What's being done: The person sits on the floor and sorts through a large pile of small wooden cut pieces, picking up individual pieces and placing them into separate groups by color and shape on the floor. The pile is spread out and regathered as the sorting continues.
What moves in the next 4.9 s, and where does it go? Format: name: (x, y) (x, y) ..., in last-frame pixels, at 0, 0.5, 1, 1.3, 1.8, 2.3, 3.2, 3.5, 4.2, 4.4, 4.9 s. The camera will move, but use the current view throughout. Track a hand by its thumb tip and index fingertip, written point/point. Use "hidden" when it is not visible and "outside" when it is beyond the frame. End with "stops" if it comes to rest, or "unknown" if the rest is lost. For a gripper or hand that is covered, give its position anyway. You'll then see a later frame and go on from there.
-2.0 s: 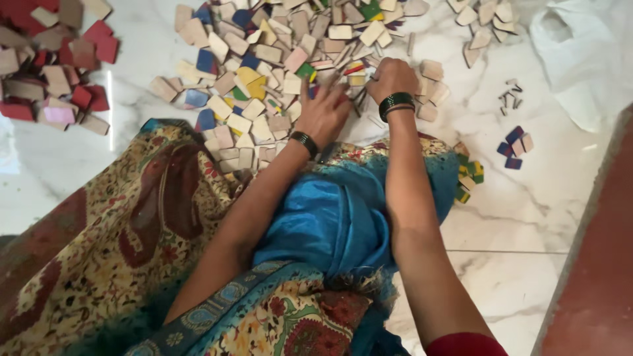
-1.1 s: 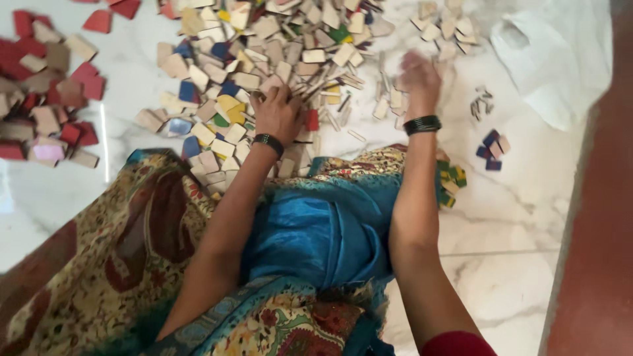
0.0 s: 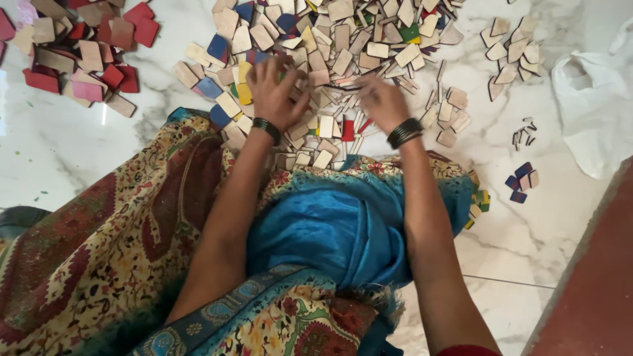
large pile of mixed wooden pieces: (321, 64) (326, 68) (334, 62) (335, 62) (332, 63) (335, 58) (343, 57) (342, 58) (345, 54) (345, 56) (336, 68)
left hand: (306, 87)/(298, 76) (259, 68)/(224, 34) (311, 90)/(287, 45) (309, 91)/(290, 49) (307, 89)/(290, 49) (306, 87)/(290, 50) (306, 98)/(298, 59) (315, 106)/(307, 64) (349, 83)/(356, 53) (346, 74)/(357, 36) (341, 112)/(349, 96)
right hand: (369, 99)/(360, 88) (379, 97)/(371, 95) (389, 81)/(379, 70) (380, 104)/(362, 87) (371, 96)/(360, 63) (393, 79)/(378, 64) (397, 64)/(389, 40) (379, 83)/(367, 49) (419, 68)/(424, 39) (408, 79)/(395, 54) (367, 105)/(350, 84)

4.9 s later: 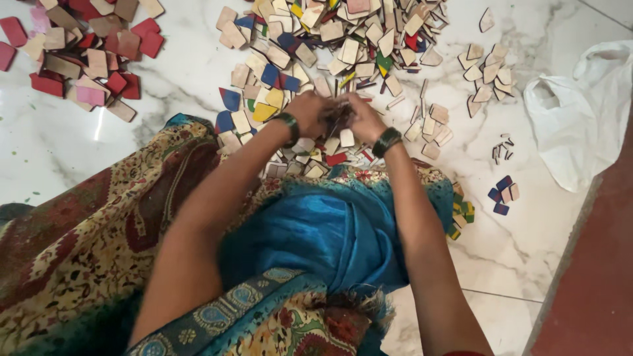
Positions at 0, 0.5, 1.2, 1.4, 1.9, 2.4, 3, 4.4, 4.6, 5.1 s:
large pile of mixed wooden pieces: (321, 84) (317, 83) (326, 61) (327, 66) (323, 77) (329, 85) stops
left hand: (327, 125)/(335, 110) (291, 131)/(303, 119) (302, 50)/(284, 23) (327, 61)/(303, 40) (326, 94)/(318, 91) (239, 52)/(229, 39) (263, 56)/(264, 53) (284, 57)/(295, 59) (285, 58)/(294, 57) (282, 51)/(300, 55)
right hand: (352, 119)/(336, 100) (344, 116)/(337, 101) (370, 69)/(376, 43) (353, 81)/(359, 52) (323, 115)/(324, 77) (393, 84)/(393, 71) (361, 96)/(358, 72) (359, 65)/(354, 59) (380, 62)/(375, 57) (361, 64)/(352, 61)

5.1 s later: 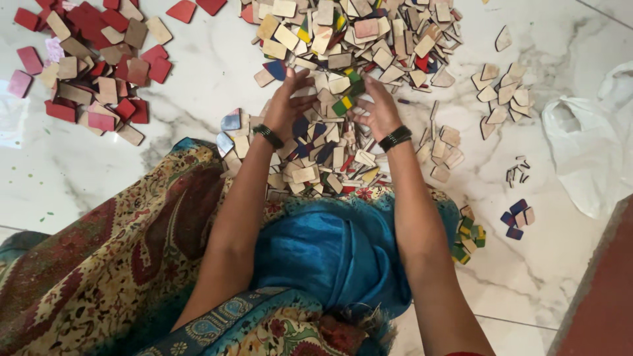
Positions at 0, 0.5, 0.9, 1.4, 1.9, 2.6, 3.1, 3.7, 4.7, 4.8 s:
large pile of mixed wooden pieces: (336, 101) (334, 100) (330, 104) (330, 107) (328, 112) (320, 111) (325, 115) (325, 113) (327, 101) (327, 102)
left hand: (288, 72)/(308, 72) (308, 68)/(322, 80) (321, 100)/(329, 116) (277, 70)/(293, 79) (248, 82)/(248, 90) (287, 90)/(289, 101) (256, 88)/(283, 87) (284, 87)/(292, 89) (279, 90)/(286, 88) (278, 90)/(283, 86)
right hand: (369, 81)/(361, 77) (361, 79)/(352, 75) (345, 102)/(336, 122) (394, 94)/(389, 81) (383, 114)/(387, 115) (308, 137)/(310, 112) (352, 129)/(336, 119) (377, 113)/(372, 110) (347, 102)/(342, 84) (341, 103)/(341, 85)

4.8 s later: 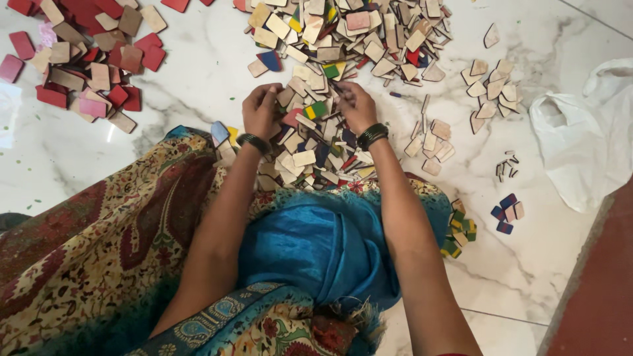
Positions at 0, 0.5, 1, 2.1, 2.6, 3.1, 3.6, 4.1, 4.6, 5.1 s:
left hand: (273, 85)/(279, 82) (317, 79)/(310, 67) (292, 107)/(284, 75) (268, 101)/(270, 72) (286, 112)/(276, 66) (295, 95)/(281, 67) (308, 120)/(308, 113) (320, 115)/(317, 106) (265, 72)/(268, 62) (310, 115)/(319, 108)
right hand: (335, 100)/(336, 82) (332, 112)/(330, 104) (343, 105)/(332, 93) (324, 112)/(316, 97) (369, 93)/(355, 77) (324, 116)/(306, 94) (410, 90)/(411, 62) (359, 109)/(358, 86) (345, 117)/(341, 107) (376, 96)/(377, 81)

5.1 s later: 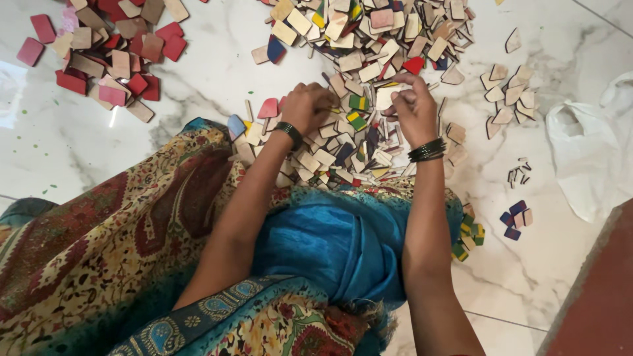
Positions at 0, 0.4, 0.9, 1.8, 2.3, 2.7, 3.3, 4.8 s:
left hand: (325, 112)/(335, 105) (321, 130)/(324, 125) (345, 49)/(349, 3) (339, 170)/(346, 144) (330, 108)/(341, 85) (300, 81)/(300, 73) (296, 80)/(302, 67) (311, 99)/(319, 79)
right hand: (393, 96)/(395, 81) (385, 101)/(380, 92) (410, 76)/(406, 72) (379, 86)/(373, 80) (385, 80)/(378, 76) (375, 97)/(376, 88) (394, 72)/(383, 67) (372, 113)/(358, 116)

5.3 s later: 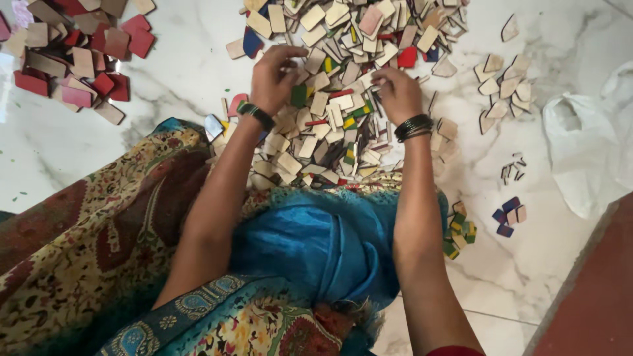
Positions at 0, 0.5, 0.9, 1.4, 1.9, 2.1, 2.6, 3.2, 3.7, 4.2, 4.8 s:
left hand: (295, 73)/(303, 54) (348, 90)/(361, 54) (320, 116)/(328, 115) (319, 106)/(330, 92) (299, 122)/(294, 116) (305, 111)/(297, 102) (305, 98)/(299, 86) (283, 47)/(285, 49) (306, 79)/(305, 76) (275, 34)/(281, 11) (289, 63)/(291, 44)
right hand: (387, 81)/(377, 76) (385, 76)/(380, 70) (376, 80)/(372, 74) (365, 87)/(352, 61) (364, 96)/(354, 101) (361, 95)/(348, 92) (356, 84)/(349, 69) (345, 81)/(347, 73) (346, 82)/(342, 71) (355, 80)/(348, 68) (391, 81)/(391, 65)

